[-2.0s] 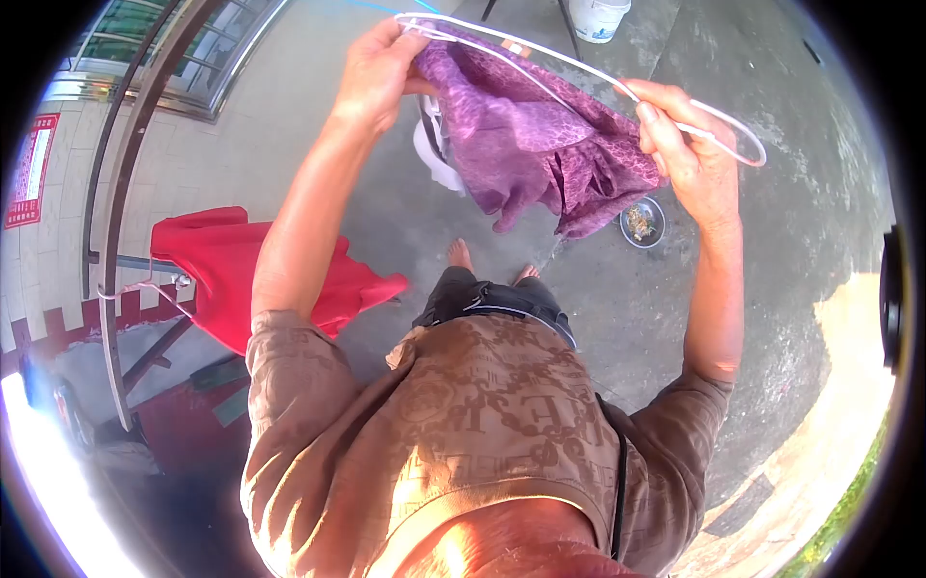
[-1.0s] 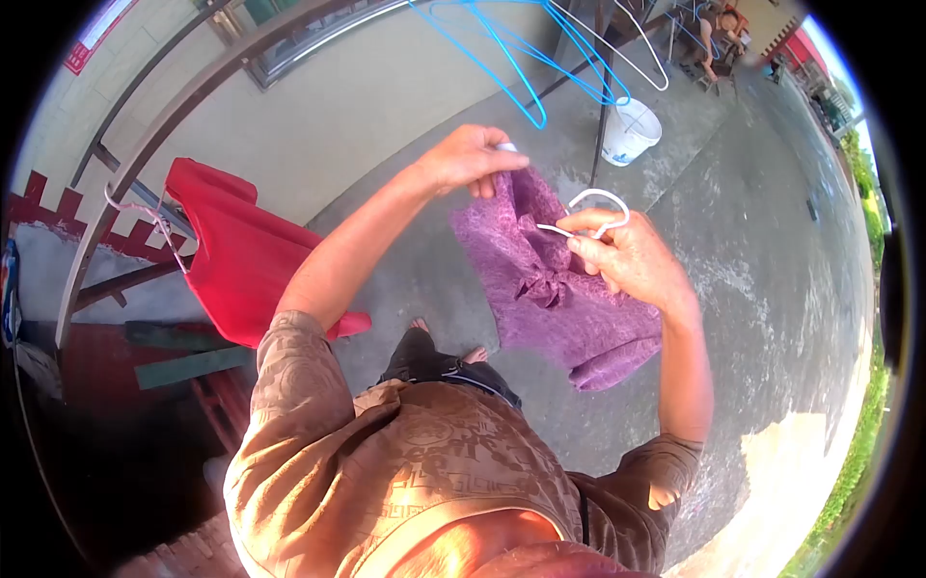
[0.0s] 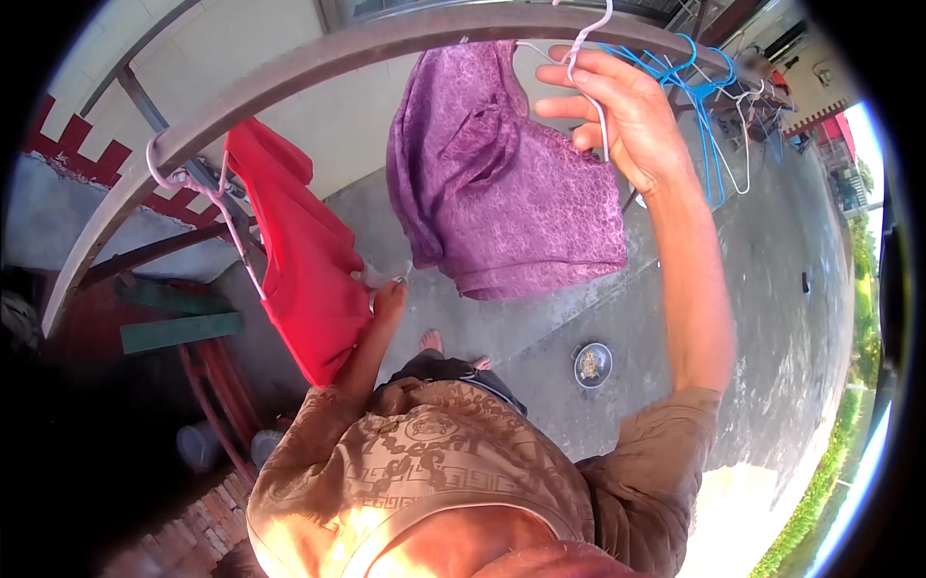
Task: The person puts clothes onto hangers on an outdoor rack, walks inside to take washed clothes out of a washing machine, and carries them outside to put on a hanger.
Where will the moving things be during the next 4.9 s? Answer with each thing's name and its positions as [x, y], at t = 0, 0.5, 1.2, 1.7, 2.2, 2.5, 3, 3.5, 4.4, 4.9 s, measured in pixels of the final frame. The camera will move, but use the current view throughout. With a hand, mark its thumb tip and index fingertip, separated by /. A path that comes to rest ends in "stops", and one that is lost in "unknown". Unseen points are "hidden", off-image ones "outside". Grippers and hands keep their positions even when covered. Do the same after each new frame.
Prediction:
white wire hanger: [567, 79] [527, 102] stops
pale lavender bra: [379, 277] [439, 331] [594, 340] [665, 292] [696, 281] [717, 293] [705, 287] [693, 240] [739, 210] [738, 196]
blue wire hanger: [673, 94] [643, 115] [689, 166] [736, 320] [719, 303] [697, 330] [744, 282] [802, 207] [803, 127] [782, 193]
blue wire hanger: hidden hidden [757, 112] [757, 112] [757, 112] [757, 112] [757, 112] [757, 112] [769, 118] [758, 164]
left hand: [403, 283]/[404, 290] [450, 332]/[445, 338] [594, 330]/[587, 333] [666, 258]/[667, 256] [707, 232]/[712, 230] [724, 254]/[727, 254] [716, 261]/[718, 261] [701, 224]/[702, 226] [731, 187]/[732, 187] [736, 175]/[736, 174]
right hand: [580, 69]/[554, 57] [663, 105]/[673, 87] [711, 184]/[701, 161] [761, 334]/[749, 315] [731, 311]/[732, 298] [711, 340]/[705, 333] [772, 302]/[764, 287] [814, 199]/[807, 194] [790, 128]/[789, 127] [777, 187]/[778, 182]

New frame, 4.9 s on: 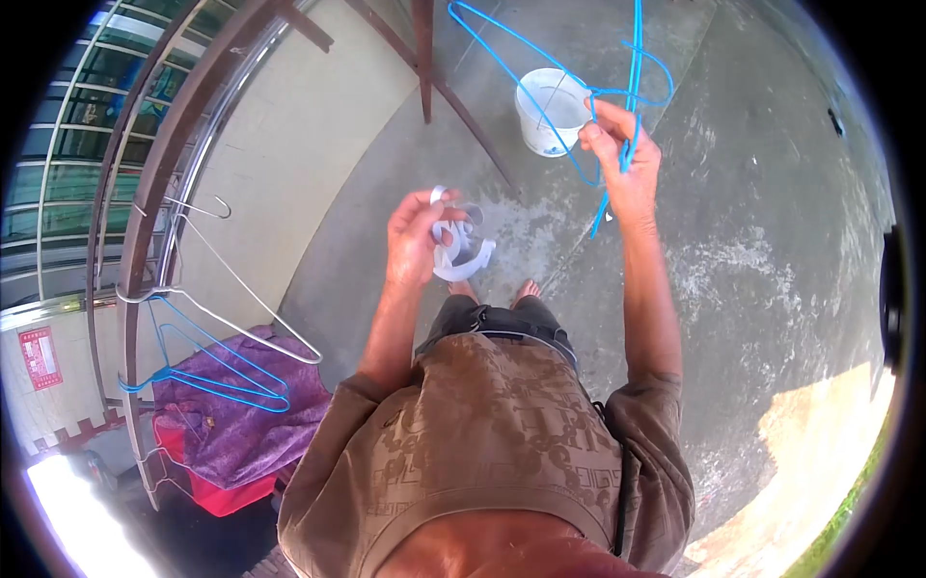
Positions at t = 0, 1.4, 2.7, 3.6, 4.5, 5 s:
pale lavender bra: [460, 249] [463, 228] [504, 217] [496, 220] [454, 233] [496, 194]
blue wire hanger: [625, 123] [527, 116] [563, 185] [552, 307] [545, 287] [601, 179]
blue wire hanger: [543, 84] [465, 80] [540, 228] [512, 185] [458, 167] [470, 181]
left hand: [438, 203]/[445, 196] [416, 198]/[424, 191] [481, 185]/[490, 174] [476, 174]/[473, 157] [400, 175]/[396, 162] [420, 186]/[419, 179]
right hand: [589, 128]/[590, 108] [494, 81]/[491, 67] [555, 214]/[548, 208] [523, 240]/[515, 252] [503, 235]/[500, 236] [585, 154]/[572, 136]

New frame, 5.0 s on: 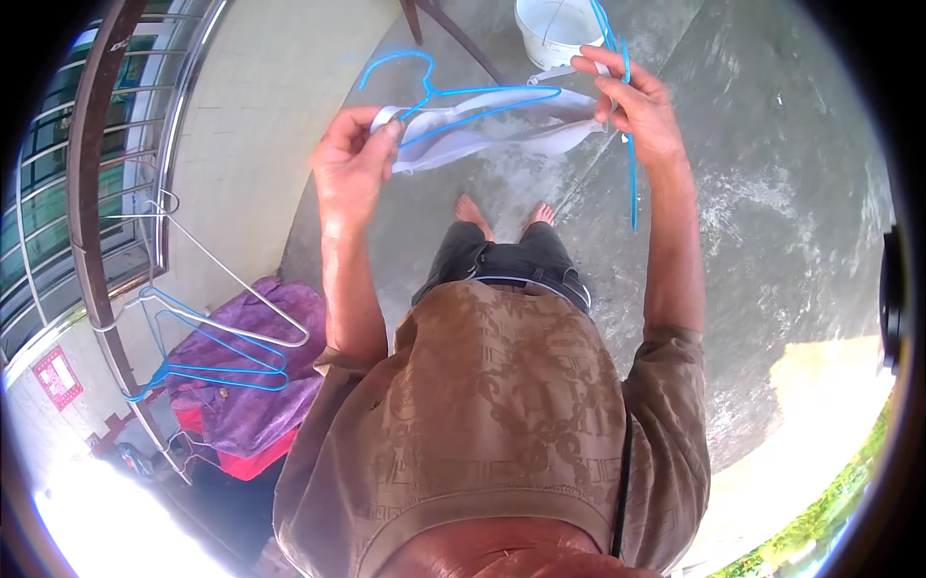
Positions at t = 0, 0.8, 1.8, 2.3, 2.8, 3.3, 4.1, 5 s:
pale lavender bra: [492, 127] [484, 153] [452, 154] [448, 139] [477, 138] [497, 97] [470, 130] [383, 80]
blue wire hanger: [625, 108] [472, 22] [536, 84] [530, 104] [530, 78] [539, 63] [538, 77] outside
blue wire hanger: [460, 110] [476, 99] [500, 113] [504, 124] [497, 101] [494, 75] [507, 89] outside
left hand: [393, 126]/[391, 118] [438, 109]/[439, 103] [426, 84]/[435, 80] [430, 45]/[434, 30] [435, 103]/[436, 90] [489, 140]/[498, 125] [455, 68]/[455, 57] outside
right hand: [604, 76]/[587, 54] [516, 91]/[477, 65] [575, 127]/[564, 119] [567, 146]/[559, 138] [553, 111]/[547, 107] [561, 96]/[551, 81] [556, 119]/[546, 104] [406, 15]/outside

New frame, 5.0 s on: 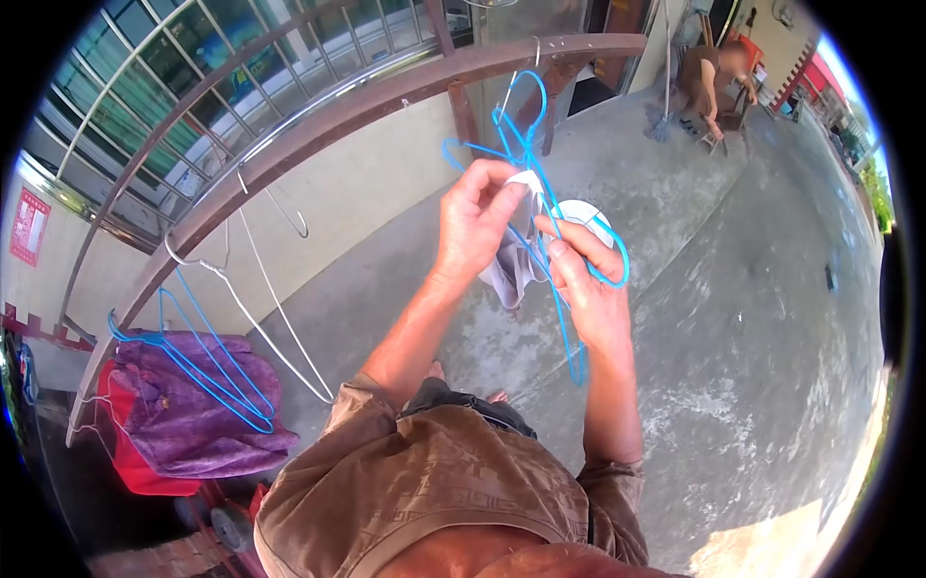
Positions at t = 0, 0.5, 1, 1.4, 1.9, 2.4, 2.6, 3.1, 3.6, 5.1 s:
pale lavender bra: [511, 263] [482, 268] [488, 246] [485, 257] [488, 271] [467, 237] [474, 248] [482, 249] [474, 235] [490, 246]
blue wire hanger: [561, 238] [536, 243] [558, 243] [587, 238] [571, 219] [578, 202] [583, 204] [587, 203] [586, 197] [595, 194]
blue wire hanger: [518, 181] [497, 171] [502, 169] [518, 177] [505, 187] [495, 186] [495, 186] [497, 182] [492, 174] [511, 173]
left hand: [519, 186]/[518, 178] [491, 163]/[488, 156] [490, 153]/[486, 140] [502, 153]/[500, 129] [488, 166]/[481, 146] [469, 158]/[465, 147] [470, 160]/[463, 146] [471, 162]/[465, 147] [439, 180]/[428, 173] [464, 133]/[467, 130]
right hand: [557, 246]/[543, 224] [530, 236]/[513, 206] [542, 205]/[520, 191] [560, 178]/[542, 171] [526, 192]/[519, 182] [555, 170]/[545, 154] [570, 179]/[560, 165] [568, 226]/[565, 227] [584, 218]/[572, 218] [595, 219]/[583, 218]

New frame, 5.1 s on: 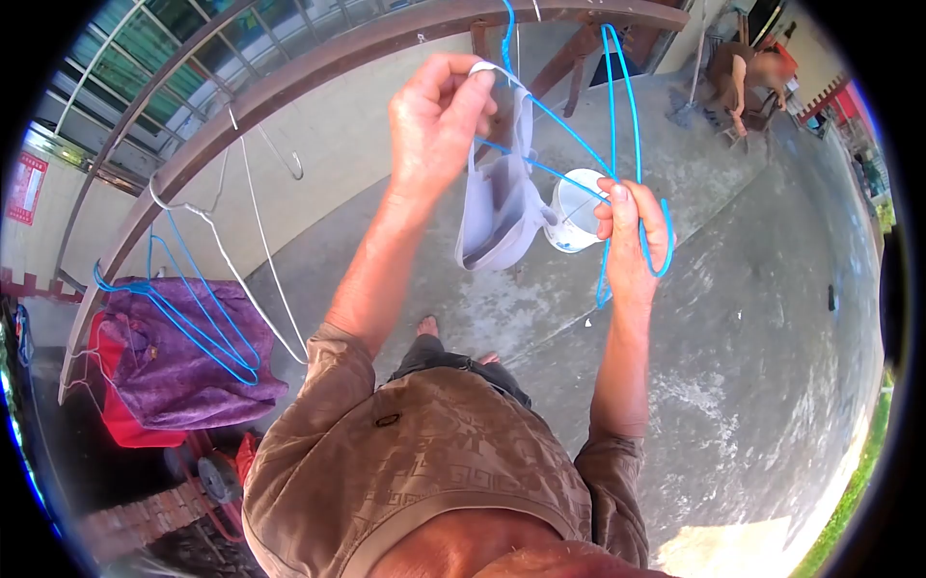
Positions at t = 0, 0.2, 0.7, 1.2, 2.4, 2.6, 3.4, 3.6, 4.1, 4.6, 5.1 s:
pale lavender bra: [502, 202] [486, 195] [491, 178] [485, 196] [525, 215] [512, 211] [482, 229] [459, 223] [508, 278] [494, 253] [540, 215]
blue wire hanger: [622, 162] [629, 160] [607, 152] [592, 167] [580, 169] [581, 161] [541, 140] [526, 138] [599, 256] [617, 277] [628, 233]
blue wire hanger: [532, 127] [533, 126] [521, 130] [519, 137] [496, 118] [492, 115] [443, 120] [413, 109] [523, 220] [548, 236] [572, 159]
left hand: [486, 77]/[489, 74] [497, 52]/[494, 47] [510, 16]/[502, 14] [487, 34]/[483, 33] [523, 148]/[519, 150] [526, 142]/[524, 139] [468, 169]/[474, 166] [453, 151]/[461, 148] [497, 174]/[498, 169] [504, 142]/[503, 141] [507, 156]/[515, 142]
right hand: [620, 188]/[605, 186] [620, 191]/[605, 189] [606, 190]/[586, 190] [604, 185]/[578, 173] [602, 193]/[572, 173] [600, 195]/[572, 170] [544, 207]/[520, 179] [534, 209]/[506, 176] [595, 303]/[577, 278] [636, 312]/[613, 292] [658, 266]/[631, 237]

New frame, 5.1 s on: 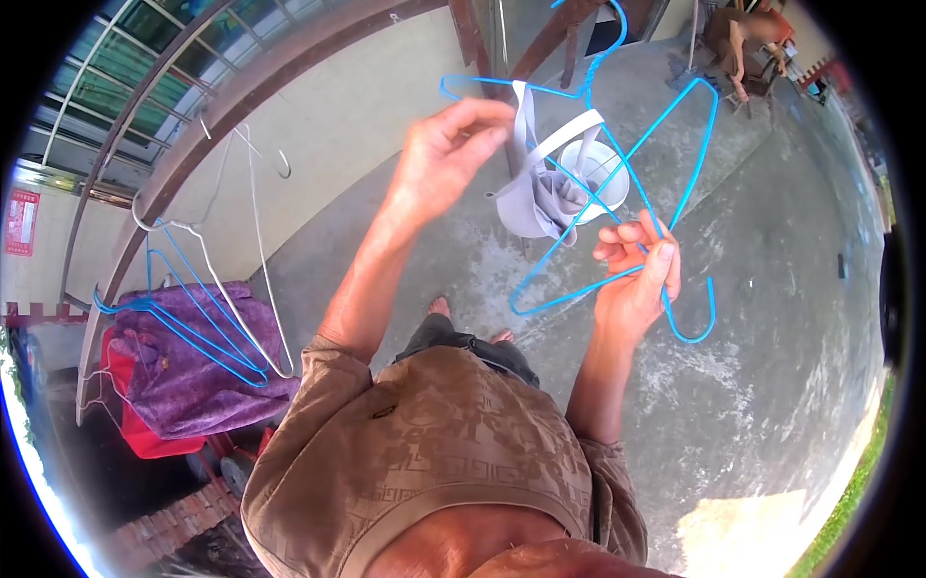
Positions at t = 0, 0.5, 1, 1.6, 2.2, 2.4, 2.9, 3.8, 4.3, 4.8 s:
pale lavender bra: [543, 192] [573, 175] [578, 171] [550, 167] [519, 149] stops
blue wire hanger: [637, 210] [636, 200] [658, 173] [623, 155] [614, 258] [612, 344] [632, 302] [721, 162] [735, 278] [759, 187]
blue wire hanger: [572, 133] [586, 109] [588, 87] [564, 79] [567, 85] [567, 85] [567, 85] [567, 85] hidden hidden
left hand: [501, 134]/[509, 117] [583, 169]/[587, 151] [543, 191]/[549, 160] [483, 127]/[477, 99] [473, 253]/[472, 240] [455, 286]/[453, 285] [471, 276]/[471, 279] [596, 218]/[592, 224] [655, 126]/[650, 131] [675, 109]/[676, 114]
right hand: [670, 245]/[641, 213] [672, 230]/[646, 197] [687, 194]/[659, 166] [658, 146]/[632, 132] [632, 254]/[633, 236] [619, 324]/[628, 315] [652, 291]/[649, 285] [735, 169]/[720, 167] [747, 284]/[736, 283] [758, 172]/[753, 175]

